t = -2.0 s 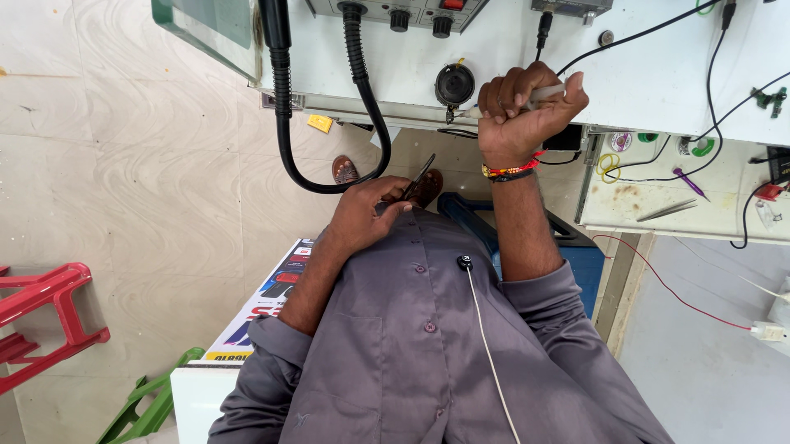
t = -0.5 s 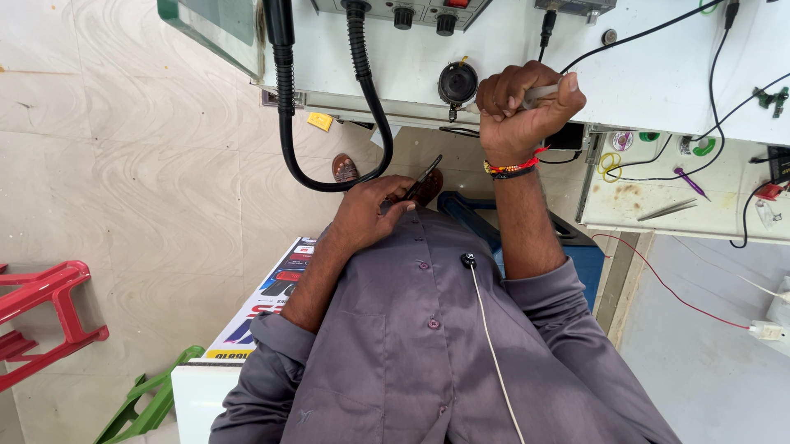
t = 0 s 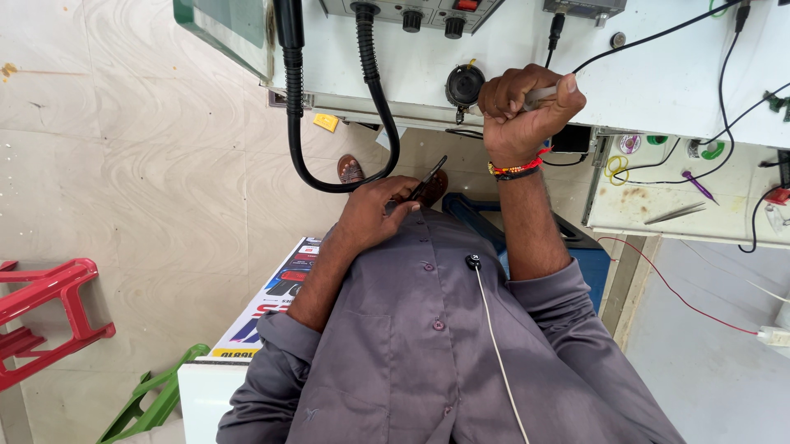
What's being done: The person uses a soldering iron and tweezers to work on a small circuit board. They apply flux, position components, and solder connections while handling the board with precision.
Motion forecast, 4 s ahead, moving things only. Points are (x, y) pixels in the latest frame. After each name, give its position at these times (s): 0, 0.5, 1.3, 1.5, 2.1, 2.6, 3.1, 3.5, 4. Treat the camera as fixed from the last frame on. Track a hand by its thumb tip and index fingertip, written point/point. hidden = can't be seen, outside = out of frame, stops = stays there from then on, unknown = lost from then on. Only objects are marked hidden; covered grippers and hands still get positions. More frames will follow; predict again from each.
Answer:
flux syringe: (532, 97) (533, 98) (545, 101) (580, 103) (665, 70) (643, 29) stops
black tweezers: (420, 187) (421, 186) (420, 187) (425, 188) (450, 186) (468, 189) (458, 174) (479, 175) (473, 190)
hot air soldering gun with black hose: (289, 22) (289, 22) (289, 22) (289, 22) (289, 22) (289, 22) (289, 22) (289, 22) outside
left hand: (418, 207)/(417, 183) (418, 206)/(418, 182) (418, 207)/(418, 183) (419, 207)/(419, 183) (447, 206)/(445, 180) (462, 211)/(464, 182) (431, 179)/(430, 150) (266, 44)/(302, 22) outside/(276, 2)
right hand: (579, 79)/(518, 110) (577, 79)/(518, 114) (597, 84)/(531, 115) (618, 104)/(613, 84) (673, 76)/(712, 66) (533, 176)/(525, 158) (467, 171)/(458, 170) (490, 172)/(482, 171) (486, 186)/(478, 183)

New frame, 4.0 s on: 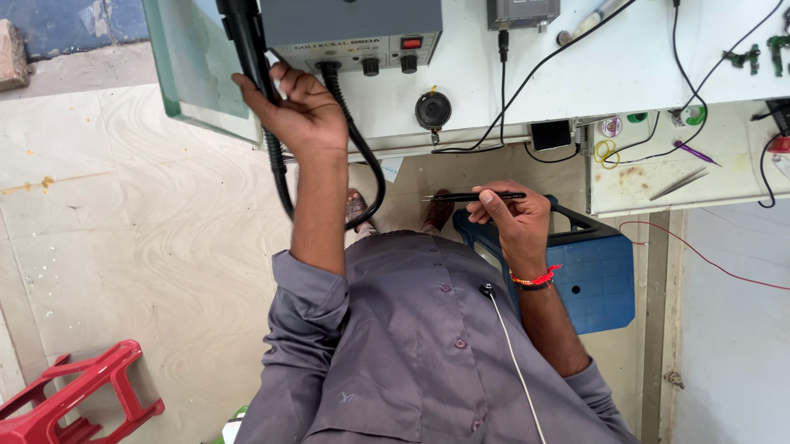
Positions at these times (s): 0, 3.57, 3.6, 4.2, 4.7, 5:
black tweezers: (474, 197) (508, 72) (509, 71) (604, 157) (547, 184) (521, 191)
hot air soldering gun with black hose: (249, 52) (396, 209) (402, 208) (416, 196) (414, 171) (415, 171)
left hand: (236, 76)/(265, 72) (401, 232)/(396, 216) (409, 232)/(402, 218) (423, 210)/(417, 189) (417, 188)/(417, 179) (419, 186)/(418, 179)

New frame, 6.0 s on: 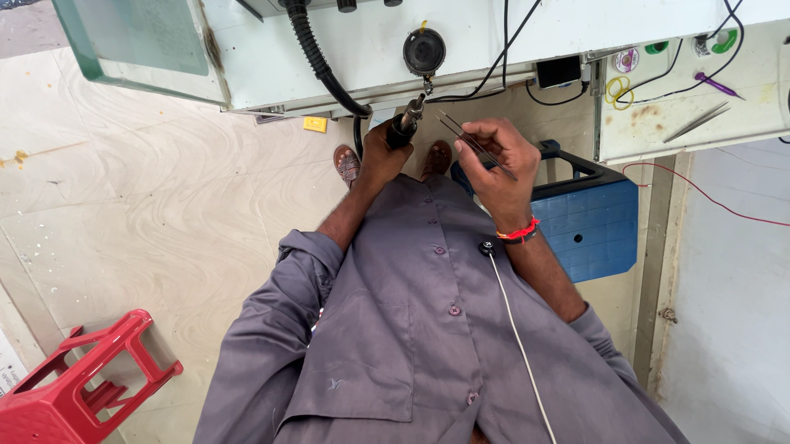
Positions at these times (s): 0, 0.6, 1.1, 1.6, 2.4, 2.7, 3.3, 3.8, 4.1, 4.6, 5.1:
black tweezers: (476, 146) (459, 150) (455, 141) (457, 141) (460, 141) (461, 147) (469, 147) (458, 144) stops
right hand: (460, 141)/(466, 127) (446, 139)/(452, 134) (444, 130)/(449, 127) (444, 129)/(451, 126) (447, 130)/(454, 124) (449, 138)/(456, 130) (458, 139)/(461, 129) (449, 137)/(456, 129) (457, 135)/(458, 124) (461, 135)/(466, 127) (454, 138)/(462, 128)

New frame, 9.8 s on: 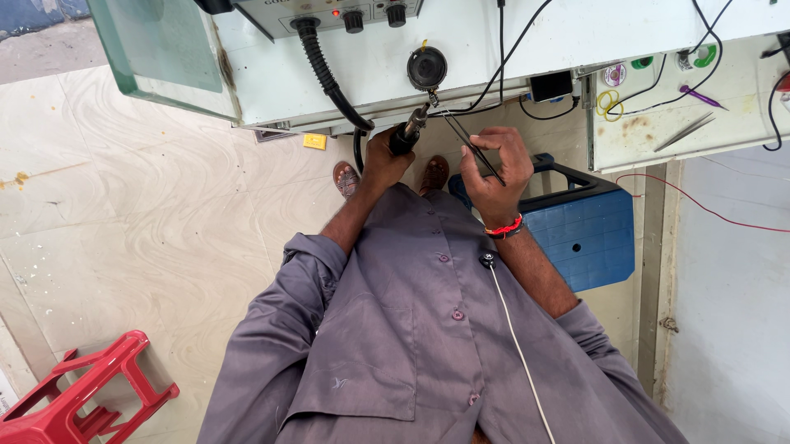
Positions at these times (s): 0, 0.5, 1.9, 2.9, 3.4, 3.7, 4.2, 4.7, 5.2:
black tweezers: (474, 149) (468, 153) (458, 154) stops
right hand: (467, 146)/(474, 140) (461, 150)/(468, 144) (454, 152)/(459, 151) stops

